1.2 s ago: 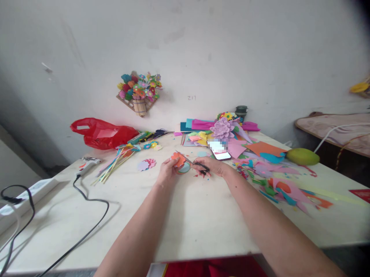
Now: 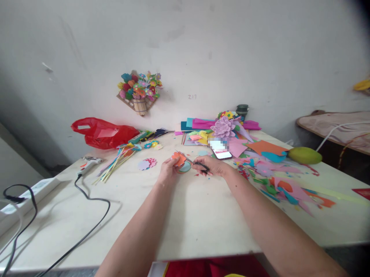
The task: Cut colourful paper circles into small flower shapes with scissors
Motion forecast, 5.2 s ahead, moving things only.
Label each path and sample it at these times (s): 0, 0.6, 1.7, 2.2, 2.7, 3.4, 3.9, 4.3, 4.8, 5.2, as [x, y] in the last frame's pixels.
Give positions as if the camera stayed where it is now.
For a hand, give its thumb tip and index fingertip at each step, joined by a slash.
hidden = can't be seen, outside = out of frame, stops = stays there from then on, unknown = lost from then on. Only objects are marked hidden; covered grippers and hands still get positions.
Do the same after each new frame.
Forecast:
black-handled scissors: [195, 163] [195, 163] [195, 164] [196, 163] [195, 162] [195, 161] [195, 162] [195, 162] [198, 161] [202, 158]
orange paper flower cutout: [179, 159] [180, 159] [180, 160] [180, 161] [182, 162] [184, 161] [184, 162] [183, 162] [184, 163] [186, 164]
left hand: [180, 158]/[180, 154] [180, 159]/[181, 156] [180, 158]/[181, 156] [180, 159]/[181, 157] [181, 160]/[181, 159] [181, 160]/[180, 159] [182, 160]/[180, 159] [182, 160]/[181, 158] [182, 160]/[181, 159] [186, 162]/[183, 164]

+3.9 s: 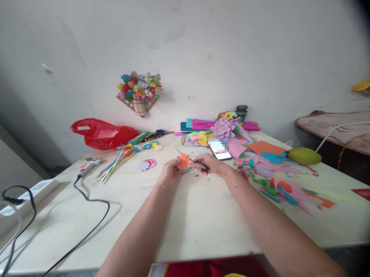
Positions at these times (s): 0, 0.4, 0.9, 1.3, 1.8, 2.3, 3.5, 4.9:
black-handled scissors: [195, 162] [195, 162] [198, 161] [202, 159] [197, 158] [198, 156] [195, 166] [194, 165]
orange paper flower cutout: [183, 162] [183, 162] [184, 164] [186, 165] [190, 171] [184, 161] [177, 159] [177, 159]
left hand: [181, 161]/[180, 159] [181, 161]/[181, 158] [182, 161]/[181, 160] [186, 163]/[183, 164] [191, 169]/[191, 169] [186, 163]/[186, 161] [179, 160]/[179, 155] [179, 159]/[178, 156]
right hand: [191, 167]/[197, 169] [192, 167]/[197, 168] [193, 168]/[198, 168] [194, 164]/[199, 163] [192, 165]/[192, 157] [191, 161]/[192, 156] [189, 172]/[196, 173] [186, 169]/[193, 172]

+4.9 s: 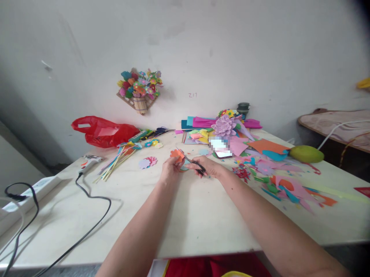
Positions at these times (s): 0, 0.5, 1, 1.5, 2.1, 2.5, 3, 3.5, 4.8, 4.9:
black-handled scissors: [194, 162] [194, 163] [194, 163] [194, 162] [195, 164] [194, 163] [194, 161] [194, 161] [201, 156] [202, 155]
orange paper flower cutout: [177, 157] [178, 157] [177, 157] [178, 157] [177, 157] [177, 157] [180, 159] [182, 160] [185, 162] [185, 162]
left hand: [180, 157]/[178, 154] [179, 157]/[178, 154] [178, 158]/[179, 153] [179, 158]/[179, 153] [179, 158]/[179, 153] [178, 158]/[176, 154] [180, 158]/[179, 156] [182, 159]/[180, 155] [186, 160]/[186, 160] [187, 162]/[186, 162]
right hand: [187, 167]/[194, 170] [186, 167]/[195, 169] [187, 168]/[194, 169] [188, 169]/[195, 170] [188, 169]/[193, 170] [188, 169]/[194, 169] [188, 168]/[195, 169] [188, 167]/[193, 168] [194, 160]/[201, 161] [193, 157]/[198, 159]

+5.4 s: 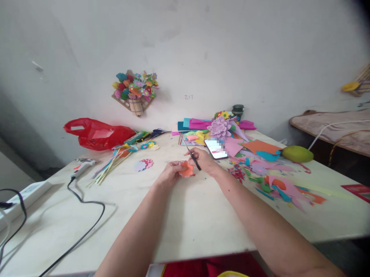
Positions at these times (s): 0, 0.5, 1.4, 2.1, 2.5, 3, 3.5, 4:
black-handled scissors: [193, 158] [195, 153] [192, 164] stops
orange paper flower cutout: [186, 168] [181, 162] [177, 161] stops
left hand: [188, 169]/[188, 167] [184, 163]/[184, 160] [179, 161]/[180, 159] stops
right hand: [190, 163]/[188, 155] [188, 159]/[190, 156] [189, 172]/[193, 173] stops

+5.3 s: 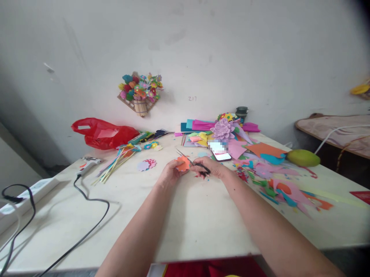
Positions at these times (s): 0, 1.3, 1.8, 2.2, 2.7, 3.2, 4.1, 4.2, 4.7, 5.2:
black-handled scissors: [195, 163] [195, 166] [197, 163] [202, 156] [197, 158] [199, 158] [197, 164] stops
left hand: [183, 163]/[184, 160] [183, 163]/[184, 160] [185, 164]/[186, 162] [189, 167]/[189, 167] [190, 168]/[191, 167] [186, 163]/[186, 160] [183, 163]/[182, 160] stops
right hand: [191, 171]/[195, 173] [185, 171]/[192, 170] [189, 167]/[197, 167] [193, 160]/[199, 162] [194, 164]/[192, 158] [192, 162]/[198, 165] [192, 171]/[198, 173] [192, 171]/[197, 173] [190, 169]/[195, 173] [189, 169]/[195, 172]

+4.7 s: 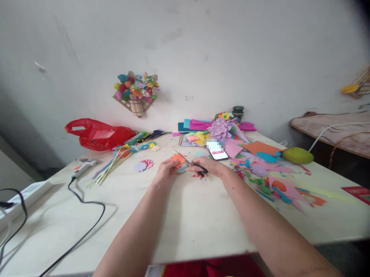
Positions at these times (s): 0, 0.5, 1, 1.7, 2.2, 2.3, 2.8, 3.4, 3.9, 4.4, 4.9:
left hand: [179, 162]/[179, 160] [180, 162]/[178, 159] [178, 162]/[178, 160] [177, 164]/[179, 159] [178, 164]/[180, 159] [178, 164]/[180, 159] [179, 165]/[180, 161] [182, 166]/[181, 165] [182, 167]/[180, 166] [180, 166]/[181, 163] [181, 167]/[185, 164]
right hand: [187, 169]/[193, 172] [186, 169]/[192, 172] [187, 169]/[193, 173] [188, 171]/[194, 175] [188, 172]/[195, 175] [187, 173]/[194, 175] [190, 171]/[195, 174] [192, 173]/[195, 174] stops

